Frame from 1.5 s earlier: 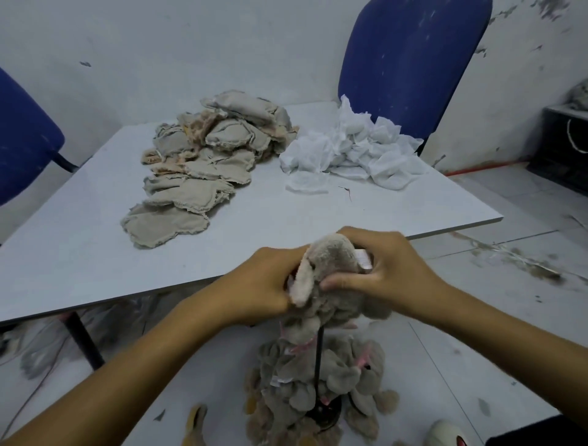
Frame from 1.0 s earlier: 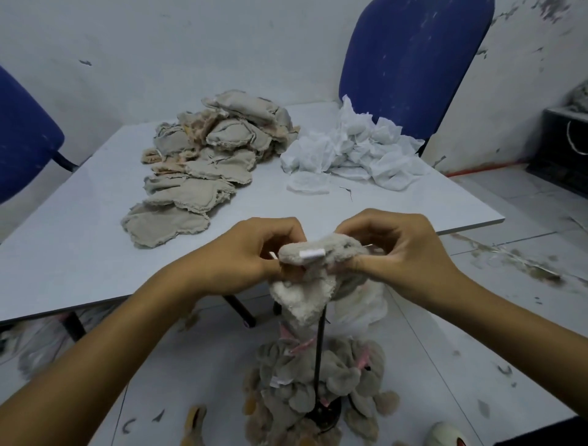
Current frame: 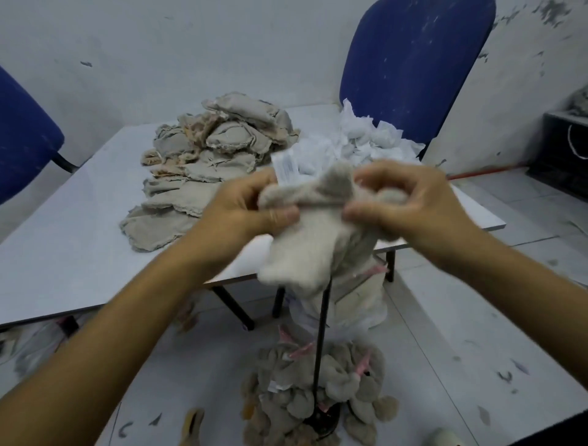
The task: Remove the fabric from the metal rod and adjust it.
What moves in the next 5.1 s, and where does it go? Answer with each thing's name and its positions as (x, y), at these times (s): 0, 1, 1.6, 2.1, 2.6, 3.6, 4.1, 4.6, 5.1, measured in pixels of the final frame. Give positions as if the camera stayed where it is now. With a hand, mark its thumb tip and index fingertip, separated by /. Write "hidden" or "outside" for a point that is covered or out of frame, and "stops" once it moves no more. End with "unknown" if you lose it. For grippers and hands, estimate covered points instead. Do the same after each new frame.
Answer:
grey plush toy skin with pink hat: (317, 230) (298, 222) (283, 230) (283, 230) (285, 231) (279, 231) (282, 233) (275, 236) (276, 233)
small white fabric pouch: (316, 177) (324, 164) (299, 198) (294, 209) (284, 209) (279, 214) (285, 217) (275, 216) hidden
left hand: (304, 221)/(304, 200) (295, 205)/(291, 208) (287, 203)/(283, 199) (278, 202)/(274, 191) (278, 206)/(276, 196) (265, 201)/(266, 194) (273, 203)/(274, 197) (264, 198)/(273, 193) (262, 196)/(269, 185)
right hand: (342, 213)/(348, 191) (326, 149)/(329, 149) (294, 205)/(292, 188) (281, 205)/(287, 200) (285, 209)/(284, 212) (281, 216)/(274, 201) (287, 213)/(286, 203) (293, 226)/(265, 195) (306, 226)/(269, 211)

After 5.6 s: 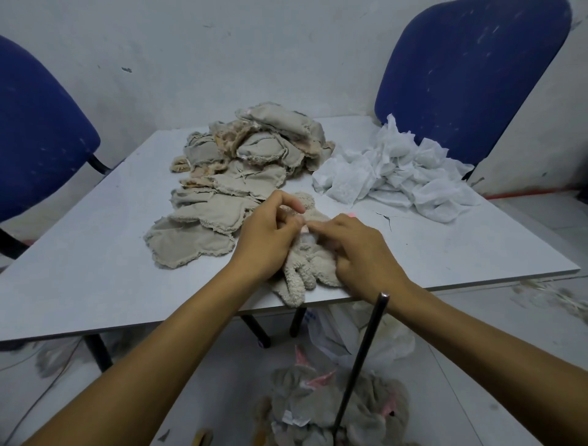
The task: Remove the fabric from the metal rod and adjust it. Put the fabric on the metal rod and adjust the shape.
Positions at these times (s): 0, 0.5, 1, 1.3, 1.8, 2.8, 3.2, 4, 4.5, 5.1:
grey plush toy skin with pink hat: (306, 257) (301, 259) (311, 253) (337, 235) (342, 261) (321, 400) hidden hidden hidden hidden
beige plush toy skin: (187, 242) (187, 242) (187, 242) (187, 242) (187, 242) (288, 255) (307, 258) (335, 282) (344, 284) (357, 270)
left hand: (297, 216)/(301, 210) (310, 235)/(288, 204) (304, 238)/(281, 192) (311, 203)/(314, 189) (302, 228)/(290, 221) (301, 279)/(319, 244) (292, 264)/(293, 252) (333, 258)/(341, 245) (356, 278)/(348, 265) (354, 260)/(338, 270)
right hand: (340, 253)/(304, 224) (337, 250)/(302, 239) (323, 229)/(333, 208) (342, 194)/(341, 182) (369, 227)/(360, 201) (330, 267)/(316, 229) (317, 272)/(313, 258) (344, 254)/(336, 235) (353, 249)/(346, 249) (354, 269)/(356, 271)

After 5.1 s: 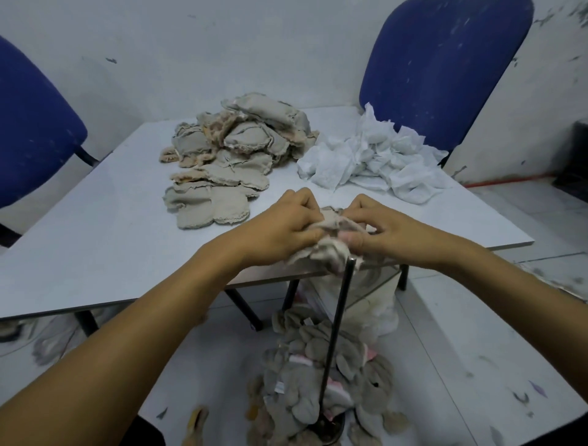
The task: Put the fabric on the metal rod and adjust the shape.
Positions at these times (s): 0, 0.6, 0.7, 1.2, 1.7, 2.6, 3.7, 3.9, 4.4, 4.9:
beige plush toy skin: (331, 241) (362, 245) (362, 250) (349, 289) (358, 218) (307, 230) (281, 192) (301, 197) (295, 203) (291, 214)
left hand: (331, 236)/(318, 245) (354, 247)/(324, 252) (347, 252)/(327, 260) (327, 303)/(327, 290) (347, 227)/(338, 224) (313, 202)/(303, 207) (282, 205)/(279, 201) (299, 211)/(287, 208) (285, 197)/(274, 208) (282, 212)/(280, 206)
right hand: (331, 243)/(334, 246) (357, 260)/(368, 246) (364, 272)/(371, 260) (344, 315)/(351, 294) (369, 244)/(372, 227) (308, 213)/(321, 223) (333, 207)/(328, 201) (329, 186)/(319, 170) (304, 217)/(296, 191) (298, 216)/(293, 201)

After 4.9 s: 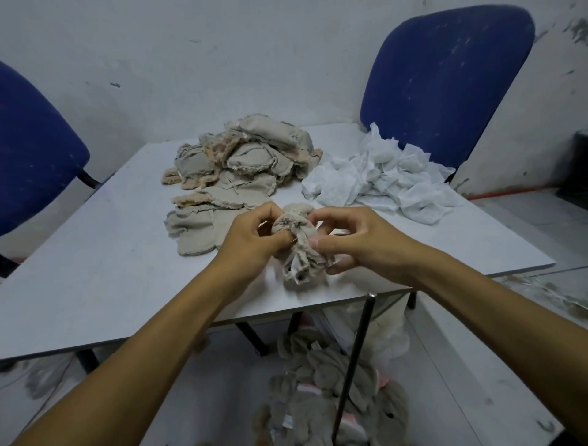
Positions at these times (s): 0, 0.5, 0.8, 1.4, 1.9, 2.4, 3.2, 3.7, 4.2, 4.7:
beige plush toy skin: (300, 243) (336, 243) (321, 250) (337, 261) (369, 258) (370, 303) (364, 234) (345, 250) (358, 243) (363, 247)
left hand: (290, 238)/(289, 233) (325, 250)/(328, 238) (317, 251)/(311, 245) (333, 276)/(329, 258) (343, 279)/(334, 281) (338, 315)/(336, 323) (342, 240)/(357, 235) (340, 259)/(330, 252) (358, 245)/(351, 244) (355, 254)/(351, 251)
right hand: (308, 244)/(302, 228) (331, 224)/(347, 234) (326, 237)/(324, 245) (332, 242)/(343, 251) (382, 278)/(387, 272) (374, 326)/(366, 309) (361, 229)/(372, 231) (353, 248)/(356, 253) (358, 229)/(367, 240) (354, 269)/(361, 246)

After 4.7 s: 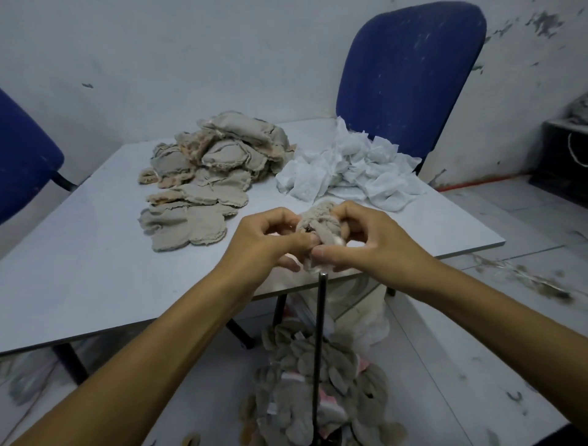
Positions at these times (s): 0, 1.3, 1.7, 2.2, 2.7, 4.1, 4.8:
beige plush toy skin: (321, 232) (333, 249) (335, 256) (338, 253) (338, 255) (308, 204) (306, 226)
left hand: (314, 239)/(309, 236) (304, 276)/(299, 281) (313, 275)/(310, 275) (324, 284)/(308, 278) (306, 280)/(308, 275) (301, 210)/(299, 214) (298, 227)/(298, 233)
right hand: (312, 252)/(320, 231) (330, 288)/(339, 266) (320, 296)/(341, 277) (332, 288)/(341, 260) (338, 287)/(346, 267) (314, 210)/(321, 212) (306, 235)/(318, 238)

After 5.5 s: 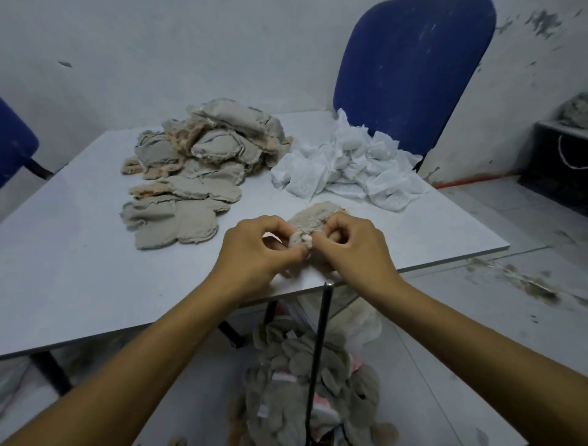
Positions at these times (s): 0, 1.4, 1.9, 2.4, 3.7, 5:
beige plush toy skin: (312, 230) (324, 227) (329, 274) (323, 298) (321, 313) (315, 308)
left hand: (307, 251)/(299, 246) (309, 242)/(302, 238) (304, 321)/(298, 328) (317, 303)/(313, 278) (330, 351)/(329, 328) (301, 331)/(304, 336)
right hand: (312, 236)/(323, 245) (329, 246)/(341, 231) (340, 317)/(352, 328) (360, 325)/(361, 278) (323, 347)/(325, 289) (313, 344)/(317, 294)

